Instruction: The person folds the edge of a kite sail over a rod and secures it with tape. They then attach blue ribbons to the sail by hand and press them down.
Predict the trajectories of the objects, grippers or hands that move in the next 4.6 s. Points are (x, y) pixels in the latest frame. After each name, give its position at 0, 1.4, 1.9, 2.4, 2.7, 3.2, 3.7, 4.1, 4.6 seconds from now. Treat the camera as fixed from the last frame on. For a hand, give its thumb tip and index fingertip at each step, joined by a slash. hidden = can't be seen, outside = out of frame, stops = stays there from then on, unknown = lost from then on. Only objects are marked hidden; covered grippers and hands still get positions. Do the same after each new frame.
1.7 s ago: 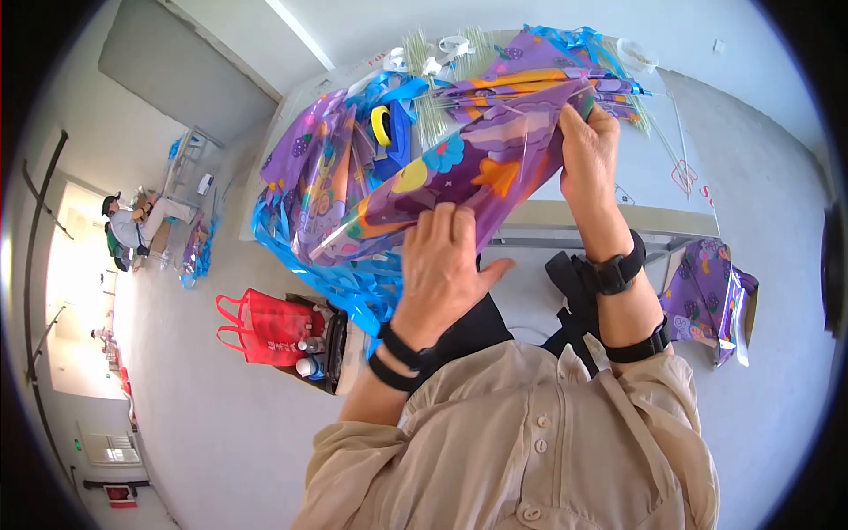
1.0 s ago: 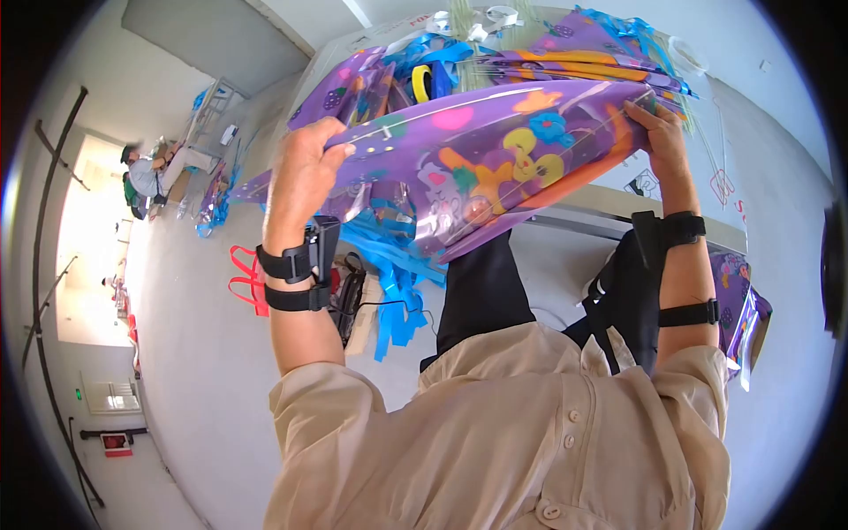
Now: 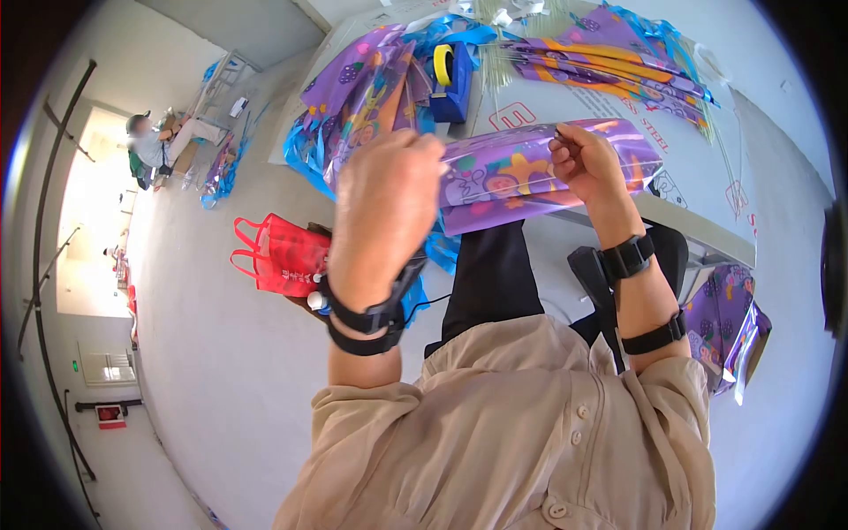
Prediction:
purple cartoon kite sail: (517, 175) (532, 185) (535, 164) (533, 165) (535, 176) (412, 103) (554, 129) (567, 166) (510, 182)
purple cartoon kite sail: hidden hidden hidden hidden hidden hidden (295, 95) (311, 127) (311, 127)
left hand: (437, 161)/(431, 160) (511, 233)/(513, 239) (405, 139)/(408, 146) (518, 133)/(497, 121) (497, 147)/(498, 143) (286, 123)/(284, 117) (228, 128)/(224, 120) (413, 51)/(395, 26) (453, 23)/(507, 52)
right hand: (560, 125)/(558, 134) (545, 225)/(548, 231) (599, 228)/(583, 221) (556, 172)/(553, 166) (565, 186)/(561, 178) (606, 190)/(605, 170) (675, 176)/(677, 162) (608, 148)/(603, 138) (630, 114)/(626, 111)

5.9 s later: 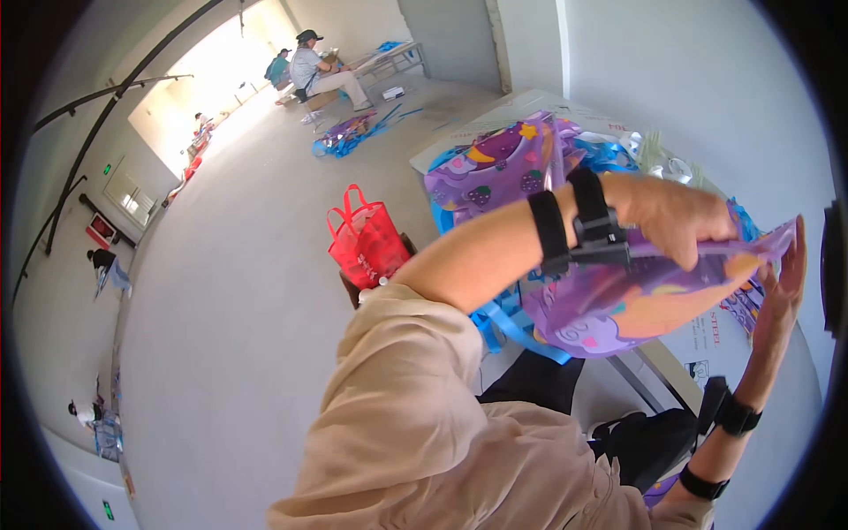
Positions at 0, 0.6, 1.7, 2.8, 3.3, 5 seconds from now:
purple cartoon kite sail: (649, 294) (678, 225) (700, 251) (699, 203) (680, 156) (704, 267)
left hand: (689, 260)/(715, 264) (690, 139)/(706, 128) (718, 224)/(719, 228) (736, 65)/(733, 69) outside (706, 128)/(712, 125)
right hand: (762, 257)/(797, 220) (810, 193)/(805, 178) (820, 261)/(819, 235) (745, 248)/(745, 226) (740, 221)/(742, 213) (764, 388)/(760, 385)

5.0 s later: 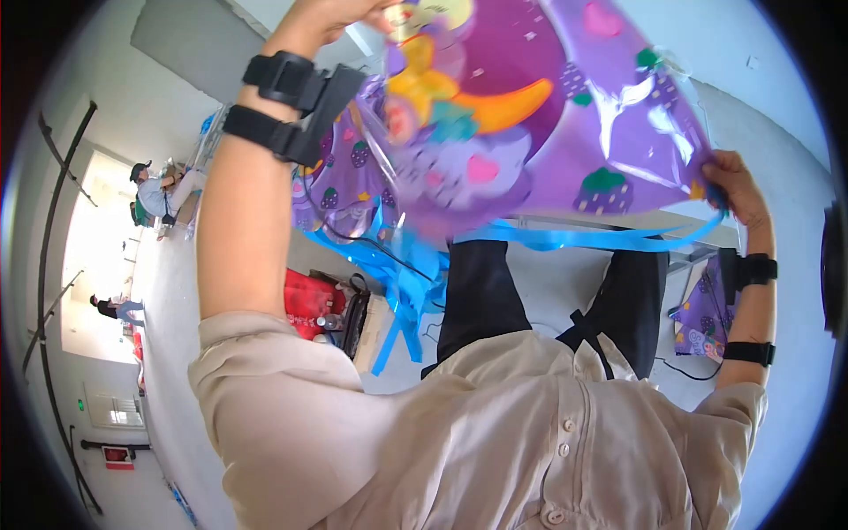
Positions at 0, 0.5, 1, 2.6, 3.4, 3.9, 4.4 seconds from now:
purple cartoon kite sail: (517, 106) (629, 130) (722, 170) hidden (554, 145) (561, 145) (566, 153)
bunch of wide blue ribbons: hidden hidden (796, 349) hidden (679, 224) stops
narrow blue ribbon streamer: (596, 240) hidden hidden hidden (577, 122) (593, 132) (593, 132)

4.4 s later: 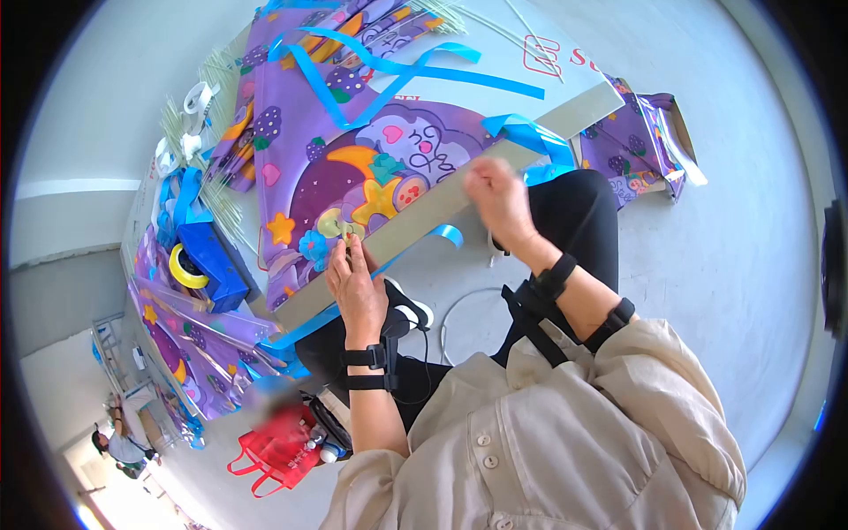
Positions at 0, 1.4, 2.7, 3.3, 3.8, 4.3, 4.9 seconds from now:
purple cartoon kite sail: (338, 179) (351, 165) (343, 174) (357, 167) (362, 156) (341, 154) (334, 165)
bunch of wide blue ribbons: (537, 143) (505, 107) (548, 101) (568, 90) (570, 79) (438, 123) (355, 207)
left hand: (378, 276)/(353, 235) (380, 279)/(356, 237) (380, 279)/(355, 237) (526, 119)/(513, 96) (547, 109)/(545, 93) (310, 198)/(292, 187) (253, 287)/(235, 269)
right hand: (465, 180)/(468, 168) (515, 79)/(514, 79) (455, 205)/(459, 150) (472, 196)/(466, 148) (469, 200)/(463, 154) (464, 202)/(476, 140) (464, 201)/(475, 142)

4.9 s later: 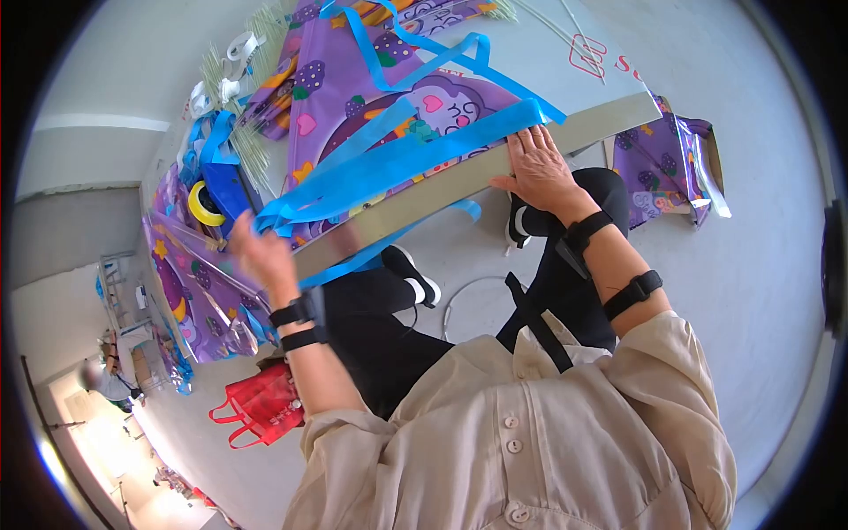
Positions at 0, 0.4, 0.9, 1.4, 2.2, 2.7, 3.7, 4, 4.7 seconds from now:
bunch of wide blue ribbons: (384, 166) (372, 169) (380, 169) (355, 181) (349, 197) (344, 206) (381, 192) stops
left hand: (269, 229)/(254, 209) (513, 113)/(499, 100) (489, 131)/(479, 129) (443, 160)/(433, 151) (356, 195)/(346, 194) (340, 226)/(331, 225) (371, 211)/(366, 188) (367, 202)/(357, 197) (358, 214)/(347, 199)
right hand: (492, 178)/(512, 124) (494, 179)/(512, 127) (506, 185)/(512, 143) (501, 166)/(520, 111) (389, 244)/(374, 193) (374, 212)/(376, 199) (382, 194)/(373, 186) (382, 186)/(375, 184) (400, 173)/(391, 171)

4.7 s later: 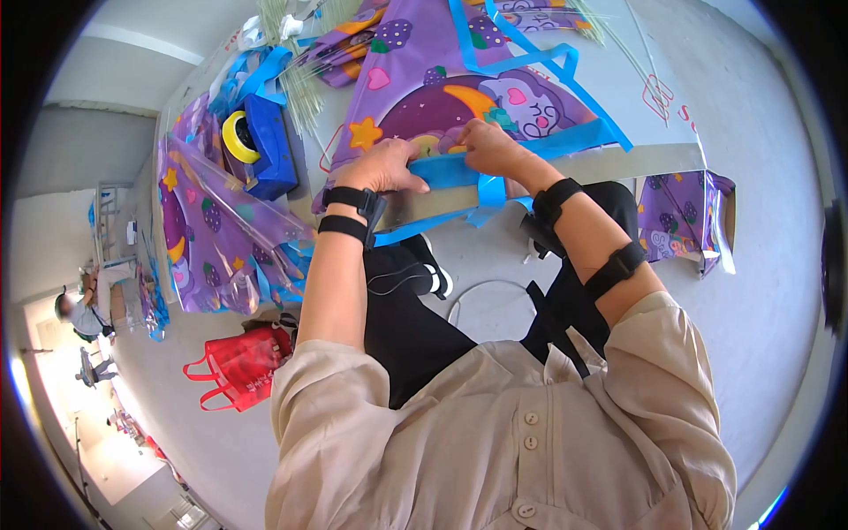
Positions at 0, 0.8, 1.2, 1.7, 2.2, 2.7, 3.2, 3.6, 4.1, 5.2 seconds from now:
bunch of wide blue ribbons: (453, 170) (464, 171) (471, 162) (460, 162) (448, 164) (496, 159) (526, 142) (543, 141) (516, 145) (516, 151)
left hand: (419, 185)/(408, 167) (420, 189)/(417, 167) (423, 162)/(418, 162) (423, 158)/(417, 158) (424, 159)/(419, 158) (423, 156)/(416, 164) (420, 158)/(412, 167) (420, 159)/(412, 166) (424, 162)/(412, 166) (424, 169)/(413, 170)
right hand: (470, 156)/(459, 151) (502, 162)/(496, 155) (512, 147)/(499, 139) (481, 172)/(481, 159) (475, 174)/(473, 164) (561, 171)/(556, 165) (611, 142)/(608, 136) (680, 145)/(671, 127) (502, 138)/(491, 98) (588, 139)/(590, 131)

